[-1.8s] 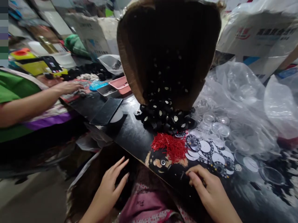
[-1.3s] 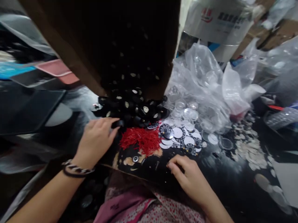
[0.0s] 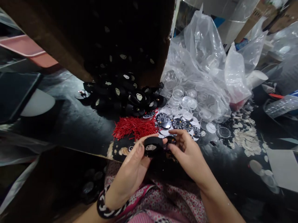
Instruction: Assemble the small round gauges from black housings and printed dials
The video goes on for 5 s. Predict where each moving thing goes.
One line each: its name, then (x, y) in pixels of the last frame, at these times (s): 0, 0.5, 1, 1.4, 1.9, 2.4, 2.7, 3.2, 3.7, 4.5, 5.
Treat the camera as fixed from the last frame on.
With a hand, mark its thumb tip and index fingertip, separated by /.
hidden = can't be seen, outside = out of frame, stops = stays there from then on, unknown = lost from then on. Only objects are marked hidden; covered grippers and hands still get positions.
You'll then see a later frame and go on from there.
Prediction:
black round gauge housing: (153, 146) (160, 146) (162, 148) (160, 149) (137, 150) (146, 143) (148, 147) (157, 145) (156, 151) (162, 147) (170, 152)
printed black dial: (171, 142) (162, 148) (165, 149) (162, 149) (154, 146) (147, 142) (149, 147) (157, 145) hidden hidden (170, 151)
red gauge needle: hidden hidden hidden hidden hidden hidden hidden (160, 149) (161, 149) (164, 150) (170, 151)
left hand: (142, 143)/(154, 138) (157, 147)/(160, 137) (162, 151)/(164, 141) (162, 152)/(162, 142) (137, 156)/(139, 141) (145, 144)/(149, 143) (147, 145)/(151, 139) (158, 149)/(159, 140) (158, 157)/(158, 147) (160, 151)/(161, 142) (162, 148)/(171, 147)
right hand: (169, 145)/(167, 135) (168, 144)/(164, 139) (167, 145)/(171, 146) (171, 150)/(167, 144) (166, 136)/(161, 133) (161, 145)/(158, 146) (163, 149)/(165, 151) (163, 150)/(162, 155) (164, 156)/(164, 165) (167, 151)/(166, 154) (205, 117)/(203, 111)

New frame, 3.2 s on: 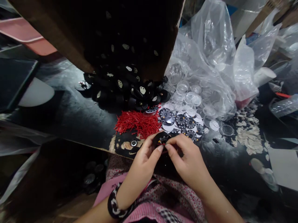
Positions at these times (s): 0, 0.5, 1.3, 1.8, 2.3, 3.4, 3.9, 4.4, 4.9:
black round gauge housing: (161, 140) (161, 146) (166, 143) (174, 147) (170, 138) (115, 171) hidden hidden hidden
printed black dial: (162, 140) hidden hidden (174, 147) (170, 137) hidden hidden hidden hidden
red gauge needle: (164, 144) (166, 145) (168, 145) (174, 147) hidden hidden hidden hidden hidden
clear plastic gauge cover: hidden hidden hidden (211, 120) (170, 136) hidden hidden hidden hidden
black round gauge housing: hidden hidden hidden hidden hidden hidden (92, 91) (116, 136) (152, 140)
printed black dial: hidden hidden hidden hidden hidden hidden hidden (191, 125) (173, 138)
left hand: (163, 144)/(163, 135) (162, 152)/(163, 142) (165, 147)/(165, 137) (167, 144)/(175, 143) (163, 137)/(171, 135) (113, 171)/(119, 161) (95, 99)/(88, 89) (112, 134)/(113, 125) (143, 133)/(156, 133)
right hand: (168, 146)/(167, 150) (169, 151)/(169, 160) (172, 146)/(170, 149) (210, 114)/(208, 108) (174, 143)/(172, 133) (171, 143)/(167, 145) (155, 151)/(154, 160) (189, 125)/(192, 118) (175, 140)/(173, 136)

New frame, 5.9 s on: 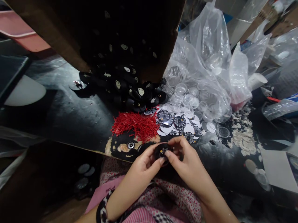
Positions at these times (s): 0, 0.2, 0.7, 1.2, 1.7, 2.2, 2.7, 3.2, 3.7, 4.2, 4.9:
black round gauge housing: (162, 152) (154, 156) (145, 142) (149, 145) (152, 145) (160, 143) (160, 145) (160, 145) (165, 144) (163, 149) (167, 147)
printed black dial: (163, 152) (155, 157) (146, 141) (149, 144) (153, 144) (161, 143) (161, 144) (161, 146) (164, 144) (163, 149) (167, 148)
clear plastic gauge cover: hidden hidden hidden hidden hidden hidden hidden hidden hidden (208, 116) (167, 146)
left hand: (165, 155)/(166, 144) (156, 159)/(157, 147) (143, 141)/(147, 136) (147, 144)/(154, 139) (151, 144)/(157, 141) (161, 146)/(161, 137) (163, 151)/(162, 142) (162, 150)/(161, 136) (162, 146)/(164, 139) (164, 145)/(164, 139) (163, 143)/(168, 137)
right hand: (168, 152)/(168, 146) (164, 154)/(160, 150) (160, 143)/(160, 146) (163, 147)/(164, 150) (168, 147)/(165, 146) (167, 148)/(165, 152) (169, 150)/(169, 158) (167, 148)/(164, 148) (167, 148)/(166, 149) (208, 118)/(206, 115) (177, 145)/(169, 137)

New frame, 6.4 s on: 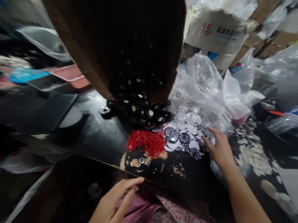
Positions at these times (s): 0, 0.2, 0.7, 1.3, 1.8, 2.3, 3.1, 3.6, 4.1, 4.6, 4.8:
black round gauge housing: hidden hidden (148, 114) (163, 166) (168, 162) (167, 172) (116, 164) (117, 159) (129, 161) (152, 160) (154, 159)
printed black dial: hidden hidden (198, 148) (187, 156) (169, 163) (168, 173) (117, 162) (118, 159) (129, 159) (153, 159) (155, 158)
right hand: (204, 138)/(208, 129) (188, 132)/(195, 122) (197, 147)/(193, 145) (190, 156)/(189, 151) (175, 159)/(172, 158) (173, 171)/(171, 164) (137, 217)/(143, 200) (137, 177)/(135, 176) (143, 156)/(144, 157) (167, 163)/(167, 165) (171, 164)/(170, 168)

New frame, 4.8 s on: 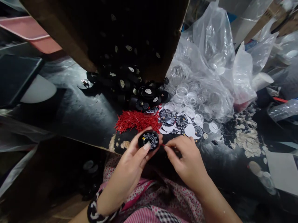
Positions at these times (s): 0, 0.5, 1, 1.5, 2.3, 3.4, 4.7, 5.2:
black round gauge housing: (149, 141) (156, 143) (165, 140) (164, 145) (169, 142) (172, 142) (167, 148) hidden
printed black dial: (149, 140) (156, 143) (166, 141) (167, 141) (170, 142) (172, 142) hidden hidden
left hand: (150, 140)/(152, 131) (157, 144)/(160, 136) (168, 145)/(168, 135) (165, 152)/(167, 143) (166, 144)/(166, 137) (166, 138)/(172, 138) (174, 147)/(180, 142) (85, 170)/(88, 164)
right hand: (167, 147)/(166, 150) (171, 146)/(171, 147) (173, 145)/(171, 150) (172, 150)/(173, 160) (174, 144)/(174, 149) (189, 139)/(181, 131) (173, 135)/(173, 148) (162, 149)/(162, 159)

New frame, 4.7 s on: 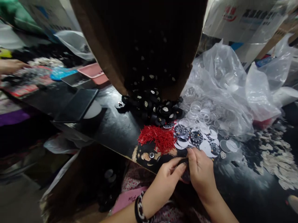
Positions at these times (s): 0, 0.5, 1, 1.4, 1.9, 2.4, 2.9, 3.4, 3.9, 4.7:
black round gauge housing: (121, 107) (121, 107) (118, 107) (160, 152) (173, 160) (177, 158) (176, 154) (182, 156) (171, 165) (158, 152)
printed black dial: hidden hidden hidden hidden (199, 136) (198, 139) (191, 152) (183, 158) (172, 166) (159, 153)
left hand: (190, 162)/(195, 159) (113, 176)/(115, 172) (126, 108)/(121, 103) (159, 162)/(156, 140) (165, 157)/(171, 154) (168, 152)/(174, 151) (168, 149)/(175, 148) (179, 160)/(180, 150) (171, 168)/(171, 157) (158, 153)/(160, 148)
right hand: (189, 150)/(188, 164) (178, 163)/(178, 174) (179, 166)/(179, 178) (163, 161)/(165, 148) (193, 152)/(192, 142) (195, 143)/(197, 134) (197, 152)/(194, 148) (187, 154)/(189, 155) (182, 165)/(179, 160) (183, 154)/(184, 157)

